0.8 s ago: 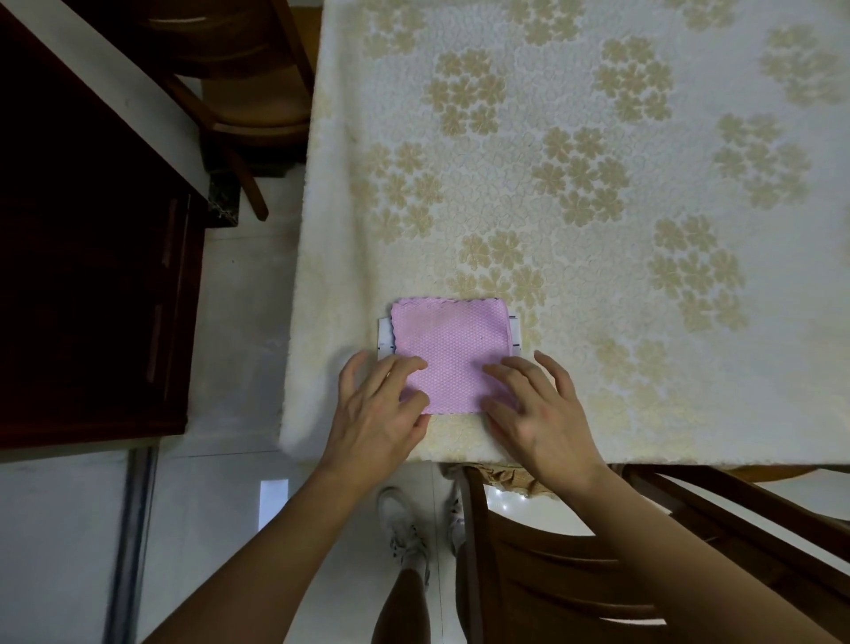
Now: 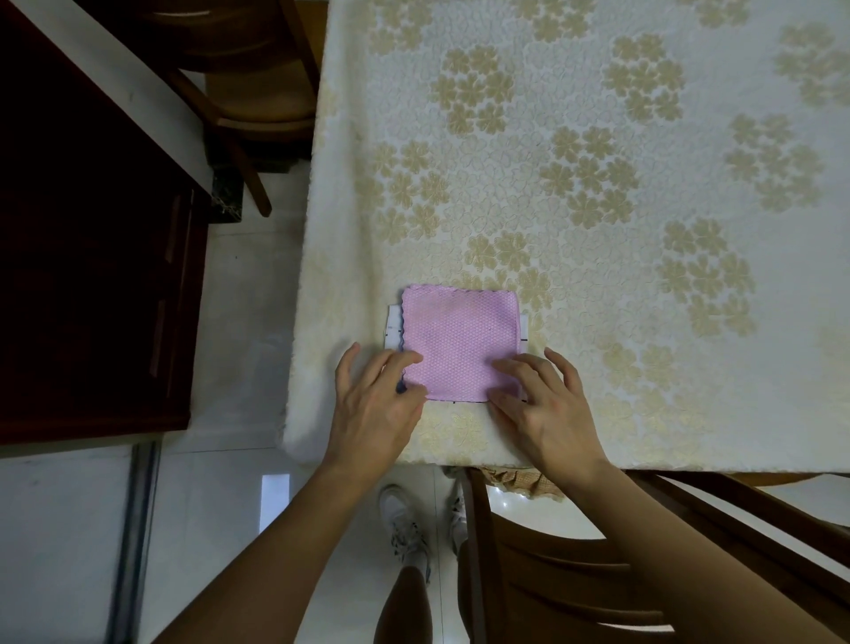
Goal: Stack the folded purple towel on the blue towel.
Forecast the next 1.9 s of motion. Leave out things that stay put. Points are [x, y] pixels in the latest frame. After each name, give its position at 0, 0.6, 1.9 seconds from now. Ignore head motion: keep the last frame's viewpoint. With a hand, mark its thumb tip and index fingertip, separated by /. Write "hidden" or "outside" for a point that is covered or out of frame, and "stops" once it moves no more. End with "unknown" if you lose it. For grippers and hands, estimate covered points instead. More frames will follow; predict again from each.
left hand: [413, 401]/[410, 402] [378, 343]/[378, 341] [412, 374]/[411, 366]
right hand: [501, 404]/[496, 396] [539, 331]/[540, 328] [520, 363]/[520, 342]

